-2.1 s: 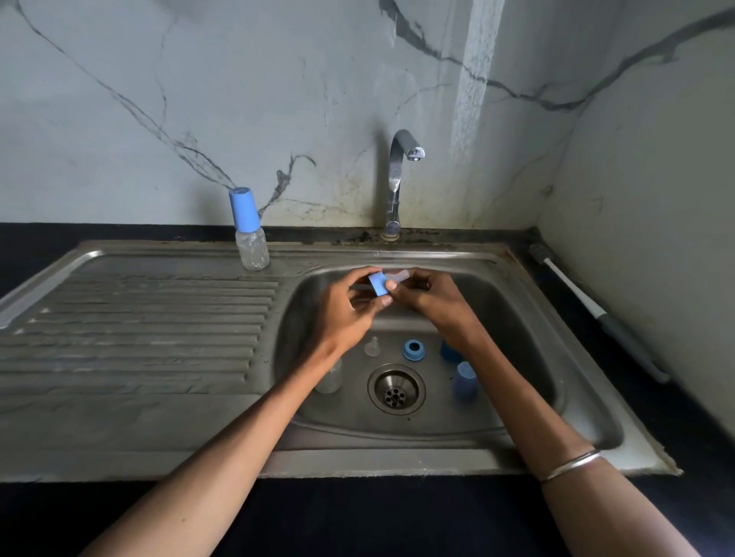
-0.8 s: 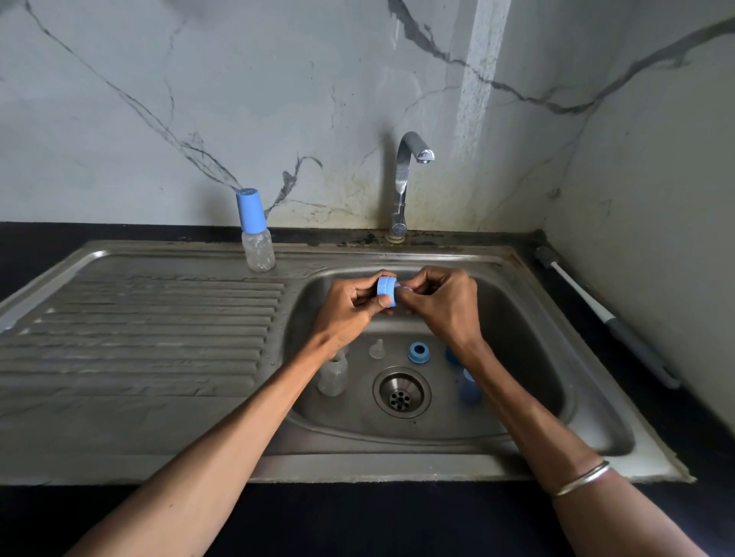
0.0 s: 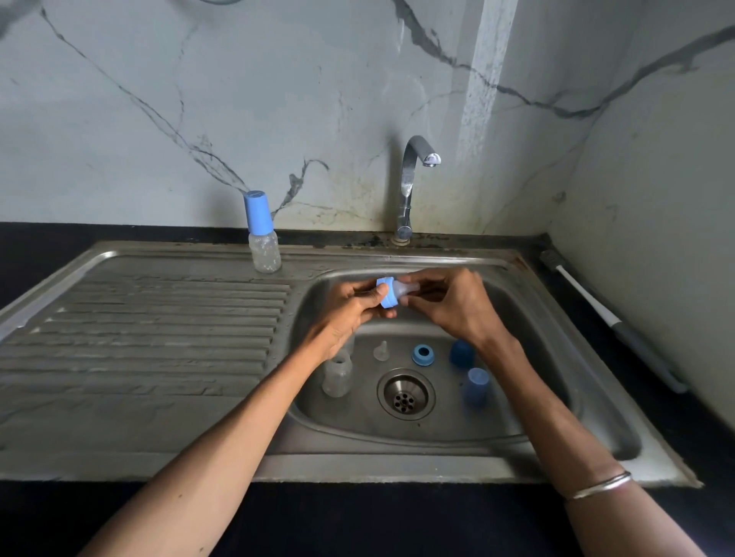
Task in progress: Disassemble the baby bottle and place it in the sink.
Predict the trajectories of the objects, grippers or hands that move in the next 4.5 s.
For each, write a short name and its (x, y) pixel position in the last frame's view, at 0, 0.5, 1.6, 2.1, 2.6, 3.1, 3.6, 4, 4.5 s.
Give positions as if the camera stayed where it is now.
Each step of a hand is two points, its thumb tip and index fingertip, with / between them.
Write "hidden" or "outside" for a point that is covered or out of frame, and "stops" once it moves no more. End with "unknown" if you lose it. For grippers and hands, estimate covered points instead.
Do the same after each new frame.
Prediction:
left hand: (387, 293)/(396, 286) (391, 297)/(400, 290) (381, 288)/(392, 294) (395, 297)/(404, 300) (394, 298)/(398, 290) (401, 311)/(402, 282) (398, 297)/(391, 284) (396, 292)/(401, 286) (397, 294)/(404, 289)
right hand: (406, 301)/(402, 275) (405, 298)/(406, 291) (401, 301)/(400, 282) (405, 302)/(407, 295) (407, 292)/(405, 282) (406, 304)/(407, 301) (412, 288)/(411, 282) (408, 296)/(409, 288) (407, 304)/(410, 279)

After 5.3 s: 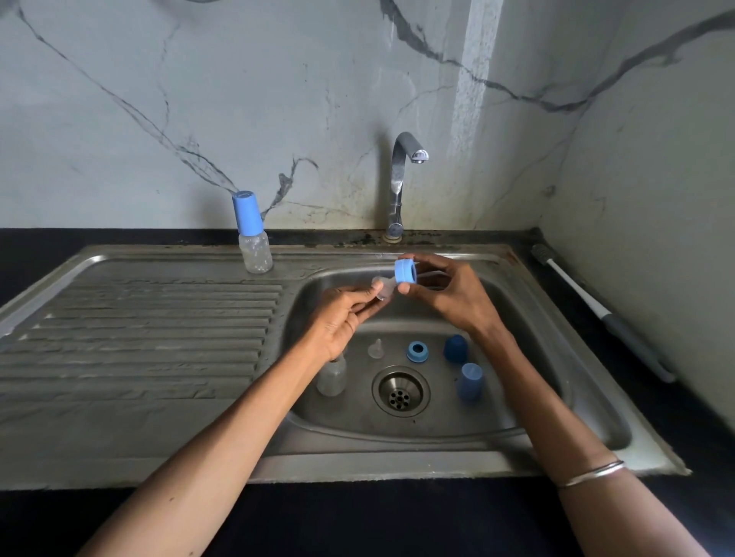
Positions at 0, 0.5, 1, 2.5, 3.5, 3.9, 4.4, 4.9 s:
blue screw ring: (405, 271) (420, 272) (419, 348) (429, 386) hidden hidden (428, 384) (428, 384)
clear silicone nipple: (384, 288) (384, 299) (377, 360) hidden (369, 385) stops
clear baby bottle body: (256, 253) (256, 253) (256, 253) (256, 253) (256, 253) (251, 249) (285, 242) (358, 283)
light blue bottle cap: (247, 210) (247, 210) (247, 210) (247, 210) (247, 210) (241, 211) (282, 196) (372, 246)
left hand: (379, 293)/(381, 284) (392, 313)/(393, 296) (377, 367)/(378, 354) (377, 384)/(382, 363) (219, 260)/(219, 260) (224, 258)/(223, 256) (256, 248)/(249, 239) (385, 278)/(366, 271)
right hand: (400, 288)/(403, 255) (416, 288)/(419, 258) (428, 361)/(423, 341) (427, 380)/(424, 355) (276, 264)/(292, 242) (236, 259)/(256, 236) (266, 248)/(290, 226) (358, 298)/(364, 270)

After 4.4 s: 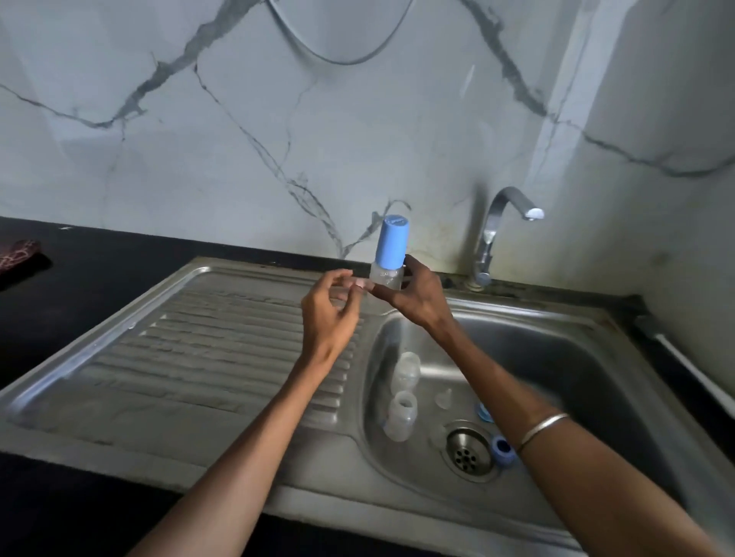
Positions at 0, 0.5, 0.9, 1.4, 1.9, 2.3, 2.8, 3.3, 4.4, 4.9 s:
clear baby bottle body: (385, 281) (457, 334) (462, 351) (471, 355) (474, 362) (468, 357) (465, 357) (458, 354) (464, 363) (468, 368)
light blue bottle cap: (393, 239) (484, 301) (505, 326) (508, 319) (531, 306) (547, 307) (553, 342) (573, 454) (590, 512) (590, 511)
blue screw ring: hidden hidden hidden (480, 339) (488, 344) (483, 339) (479, 338) (476, 339) (482, 351) (489, 360)
clear silicone nipple: hidden hidden hidden hidden (501, 334) (498, 325) (489, 322) (486, 324) (492, 336) (506, 351)
left hand: (358, 284)/(352, 274) (488, 334)/(466, 322) (484, 357)/(477, 336) (498, 342)/(478, 355) (505, 351)/(490, 360) (503, 343)/(491, 347) (490, 356)/(474, 345) (486, 361)/(468, 342) (499, 373)/(479, 352) (501, 385)/(483, 369)
right hand: (367, 285)/(389, 266) (458, 351)/(462, 321) (491, 336)/(494, 314) (493, 322)/(489, 314) (523, 315)/(510, 303) (534, 309)/(539, 287) (538, 343)/(555, 316) (572, 471)/(563, 429) (583, 501)/(587, 472) (489, 366)/(490, 347)

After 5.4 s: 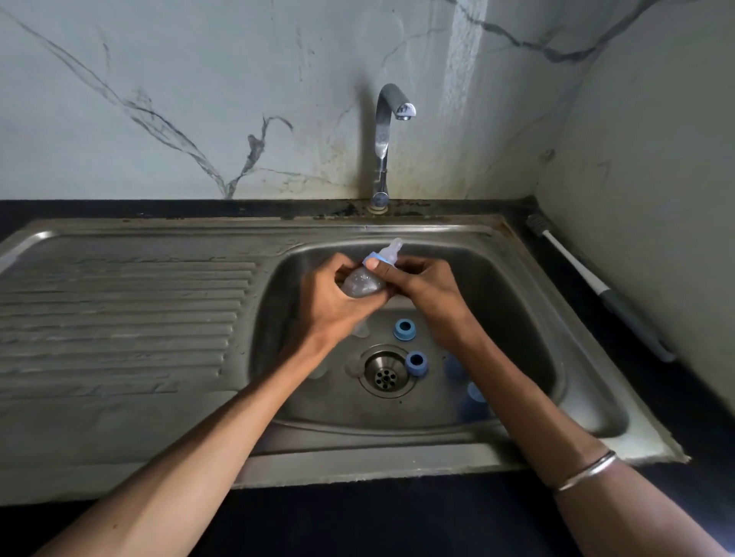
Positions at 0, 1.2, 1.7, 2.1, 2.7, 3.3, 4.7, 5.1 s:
clear baby bottle body: (361, 284) (363, 279) (365, 281) (366, 281) (368, 284) (353, 303) (312, 398) (306, 402)
blue screw ring: (380, 262) (388, 251) (384, 255) (383, 254) (386, 254) (416, 238) (395, 261) (392, 259)
clear silicone nipple: (390, 249) (403, 236) (392, 237) (391, 237) (395, 239) (430, 226) (404, 248) (407, 249)
left hand: (392, 291)/(365, 278) (394, 294)/(371, 258) (396, 293)/(371, 265) (392, 294)/(368, 263) (395, 298)/(373, 263) (371, 310)/(359, 278) (320, 396)/(320, 378) (343, 393)/(327, 358)
right hand: (369, 265)/(371, 267) (386, 255)/(382, 240) (389, 256)/(395, 235) (378, 267)/(400, 227) (379, 265)/(381, 242) (408, 243)/(410, 228) (386, 274)/(394, 242) (386, 268)/(396, 243)

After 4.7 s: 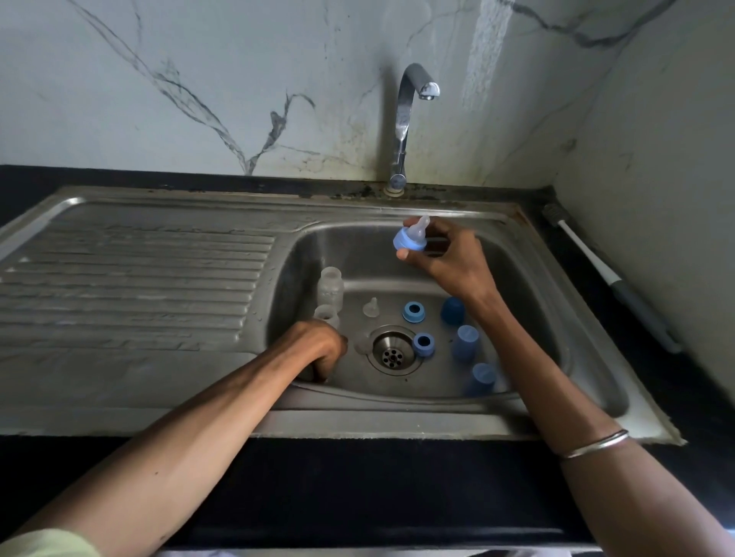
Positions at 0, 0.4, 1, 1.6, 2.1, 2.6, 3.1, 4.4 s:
blue screw ring: (410, 240) (407, 238) (377, 251) (379, 258) (377, 253) (374, 255) (378, 262) (399, 237)
clear silicone nipple: (419, 227) (422, 228) (396, 249) (393, 259) (391, 255) (392, 251) (392, 263) (379, 259)
left hand: (330, 368)/(330, 352) (353, 364)/(338, 331) (384, 271)/(383, 230) (380, 274)/(385, 247) (381, 262)/(382, 241) (376, 242)/(386, 249) (381, 250)/(391, 256) (381, 267)/(371, 253)
right hand: (401, 252)/(410, 222) (400, 246)/(412, 222) (396, 254)/(388, 247) (394, 265)/(393, 261) (393, 257)/(390, 253) (392, 263)/(389, 239) (392, 264)/(392, 253) (398, 255)/(402, 221)

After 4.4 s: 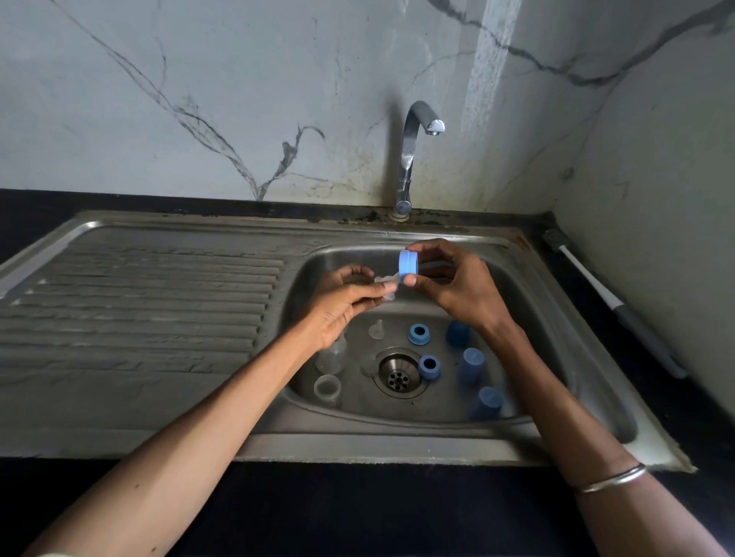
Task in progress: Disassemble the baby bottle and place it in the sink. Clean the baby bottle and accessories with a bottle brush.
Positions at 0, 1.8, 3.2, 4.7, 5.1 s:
blue screw ring: (408, 263) (434, 412) (440, 411) stops
left hand: (389, 291)/(379, 277) (384, 402)/(386, 398) (366, 308)/(373, 311) (483, 278)/(480, 260) (419, 283)/(423, 267)
right hand: (406, 280)/(410, 247) (436, 403)/(436, 381) (427, 316)/(428, 316) (618, 319)/(637, 318) (625, 322)/(627, 313)

